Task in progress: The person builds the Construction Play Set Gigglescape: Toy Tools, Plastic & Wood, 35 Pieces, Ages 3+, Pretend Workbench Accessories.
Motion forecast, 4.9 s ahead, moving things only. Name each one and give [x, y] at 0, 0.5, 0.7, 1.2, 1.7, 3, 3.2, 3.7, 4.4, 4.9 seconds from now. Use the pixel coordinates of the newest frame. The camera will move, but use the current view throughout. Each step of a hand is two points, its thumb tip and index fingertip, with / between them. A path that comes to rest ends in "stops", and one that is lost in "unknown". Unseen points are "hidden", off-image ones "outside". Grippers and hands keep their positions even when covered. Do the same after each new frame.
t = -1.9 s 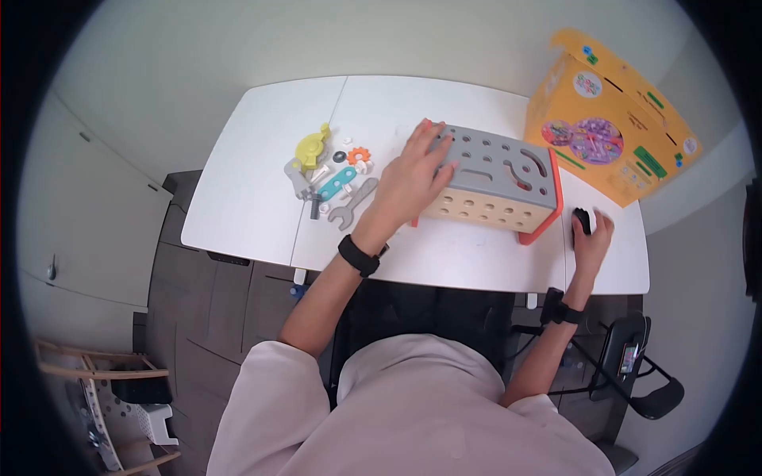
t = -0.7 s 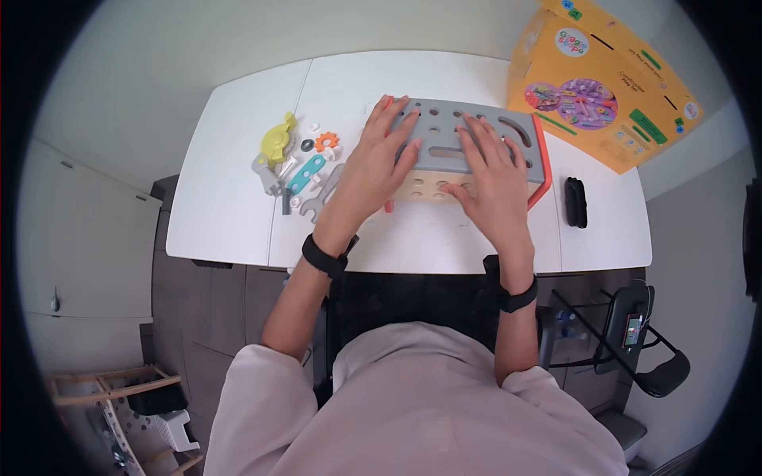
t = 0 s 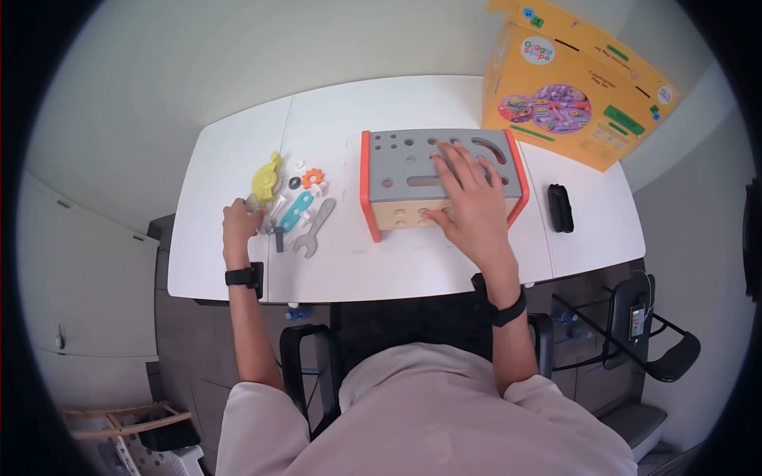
white toy nut: hidden hidden hidden hidden hidden [380, 254] [382, 254] [376, 281] [392, 262] [402, 250]
left hand: [265, 205]/[246, 205] [260, 203]/[248, 208] [264, 202]/[249, 205] [292, 179]/[287, 170] [298, 159]/[297, 154] [348, 252]/[351, 248] [356, 260]/[364, 242] [360, 283]/[367, 265] [320, 237]/[328, 232] [322, 173]/[322, 168]
right hand: [431, 210]/[439, 155] [428, 210]/[438, 155] [429, 210]/[438, 154] [429, 210]/[437, 156] [429, 212]/[439, 155] [389, 260]/[371, 243] [391, 259]/[371, 231] [377, 291]/[359, 240] [391, 271]/[368, 265] [409, 252]/[394, 244]

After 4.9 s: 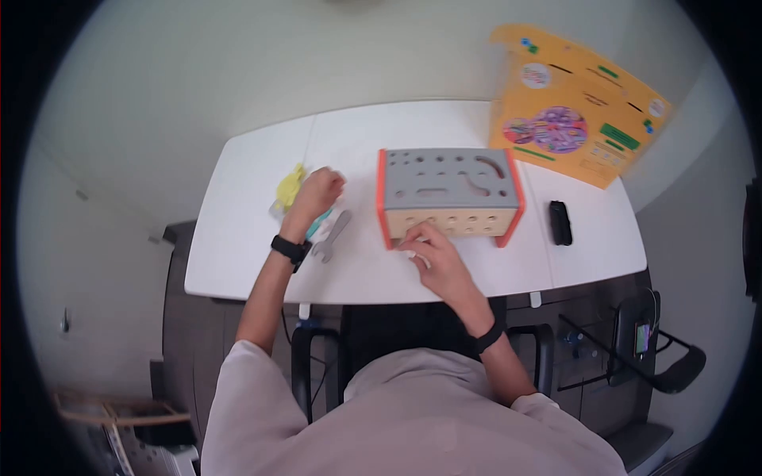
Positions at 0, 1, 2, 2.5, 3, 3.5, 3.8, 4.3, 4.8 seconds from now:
white toy nut: [411, 253] [390, 251] hidden hidden hidden hidden hidden hidden hidden
left hand: [341, 186]/[341, 182] [386, 254]/[386, 238] [339, 198]/[333, 190] [334, 202]/[333, 192] [311, 224]/[305, 210] [329, 190]/[330, 184] [343, 201]/[340, 190] [345, 197]/[337, 189] [336, 190]/[335, 178]
right hand: [417, 256]/[403, 247] [387, 260]/[386, 236] [425, 248]/[416, 245] [419, 256]/[410, 257] [421, 256]/[411, 255] stops

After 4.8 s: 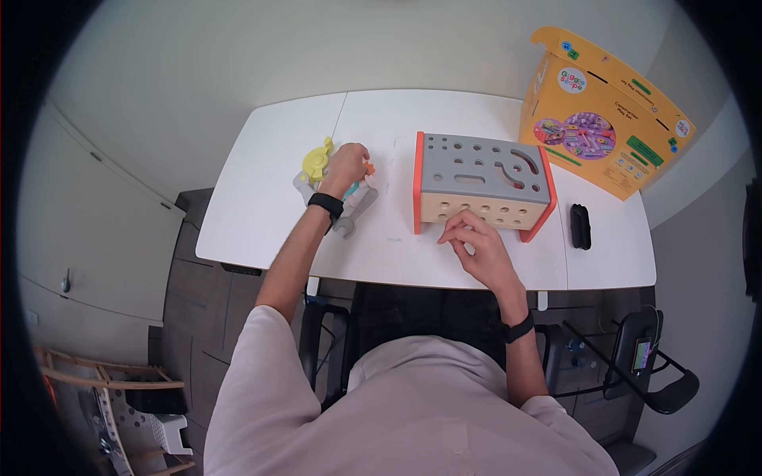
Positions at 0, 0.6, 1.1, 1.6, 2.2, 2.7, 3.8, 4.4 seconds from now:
orange toy gear: [369, 169] [368, 168] [369, 168] [389, 195] [420, 228] [422, 230] [372, 235] [369, 239]
left hand: [365, 168]/[364, 156] [363, 170]/[369, 158] [362, 169]/[368, 159] [385, 188]/[392, 173] [420, 228]/[433, 208] [418, 225]/[422, 214] [366, 232]/[377, 221] [363, 251]/[366, 227]
right hand: [455, 240]/[447, 238] [457, 241]/[448, 238] [455, 241]/[448, 240] [451, 237]/[445, 231] [434, 238]/[433, 216] [429, 243]/[429, 215] [443, 235]/[441, 218] [443, 237]/[439, 223]

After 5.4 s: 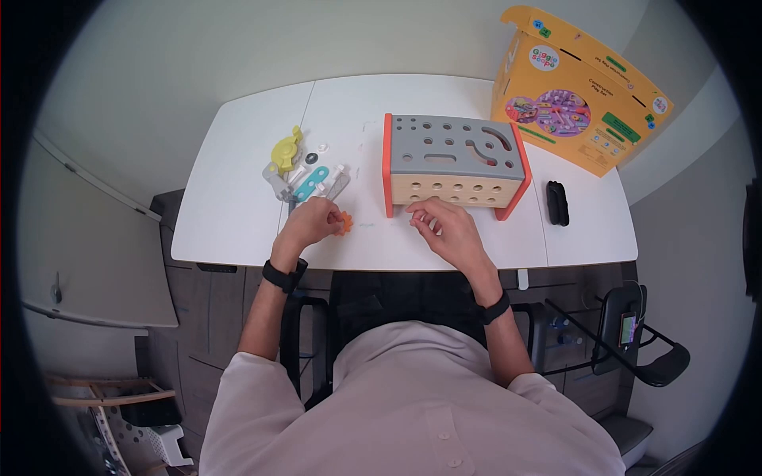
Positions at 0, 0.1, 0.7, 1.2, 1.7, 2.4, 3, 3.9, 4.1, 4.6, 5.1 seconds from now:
orange toy gear: [343, 223] [343, 221] [345, 207] stops
white toy nut: [414, 221] [415, 221] [416, 223] hidden hidden hidden hidden [421, 218] [409, 218] [443, 230] [454, 209]
white toy bolt: [338, 170] [338, 170] [338, 170] [338, 170] [338, 170] [338, 170] [338, 170] [335, 151] [399, 200] [432, 215] [352, 184]
left hand: [338, 224]/[335, 220] [339, 223]/[337, 220] [338, 213]/[340, 195] [300, 196]/[300, 186] [294, 207]/[297, 199] [297, 203]/[295, 201] [313, 186]/[319, 180] [344, 155]/[333, 154] [404, 200]/[408, 193] [440, 217]/[437, 202] [369, 186]/[367, 163]
right hand: [416, 219]/[411, 208] [418, 219]/[413, 208] [418, 220]/[414, 210] [418, 221]/[416, 211] [418, 219]/[415, 209] [425, 218]/[423, 212] [419, 221]/[418, 215] [426, 218]/[425, 214] [398, 228]/[394, 212] [415, 224]/[416, 188] [449, 204]/[446, 196]

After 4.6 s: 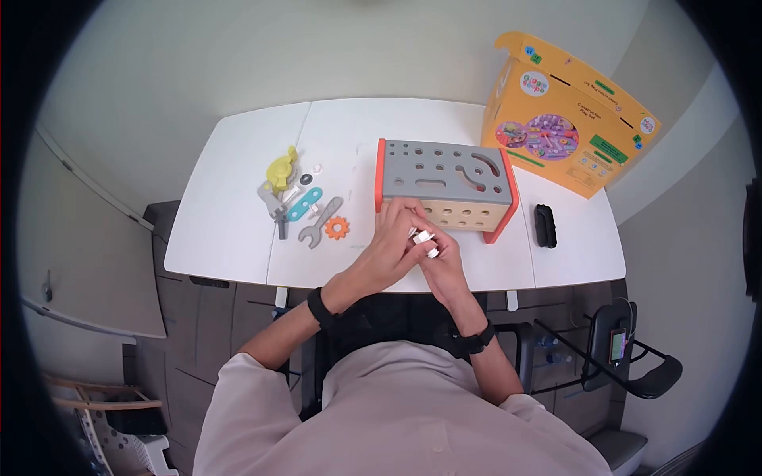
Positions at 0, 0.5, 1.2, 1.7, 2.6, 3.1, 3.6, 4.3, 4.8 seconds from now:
white toy nut: [432, 252] [443, 232] [454, 236] [431, 220] [402, 206] [403, 202] [393, 203] stops
white toy bolt: [421, 238] [345, 207] hidden hidden [365, 193] [371, 199] [368, 203] [370, 203] hidden
left hand: [429, 240]/[427, 225] [362, 209]/[360, 186] [396, 208]/[386, 203] [387, 173]/[372, 184] [374, 196]/[373, 185] [377, 195]/[375, 190] [381, 201]/[380, 196] [377, 204]/[379, 201] [377, 204]/[379, 203]
right hand: [405, 246]/[407, 212] [438, 227]/[435, 220] [446, 233]/[435, 219] [428, 226]/[423, 196] [406, 207]/[405, 197] [409, 200]/[406, 186] [403, 197]/[399, 178] [403, 205]/[397, 191] [398, 206]/[396, 190]

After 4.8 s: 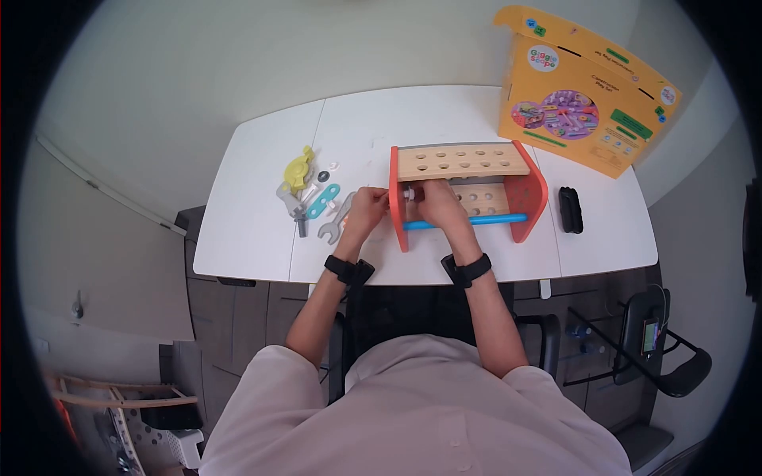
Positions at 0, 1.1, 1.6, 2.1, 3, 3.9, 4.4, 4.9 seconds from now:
wooden toy workbench: [466, 188] [466, 188] [466, 188] [466, 188] [466, 188] [465, 188] [454, 177] [456, 177]
left hand: [392, 197]/[395, 195] [386, 192]/[388, 181] [384, 195]/[388, 188] [391, 194]/[391, 189] [394, 196]/[395, 188] [396, 181]/[392, 164] [386, 215]/[376, 160] [397, 212]/[388, 171]
right hand: [413, 197]/[410, 181] [414, 201]/[409, 186] [414, 204]/[412, 193] [417, 205]/[415, 200] [404, 209]/[413, 207] [532, 149]/[536, 172] [527, 204]/[527, 170] [520, 203]/[519, 196]

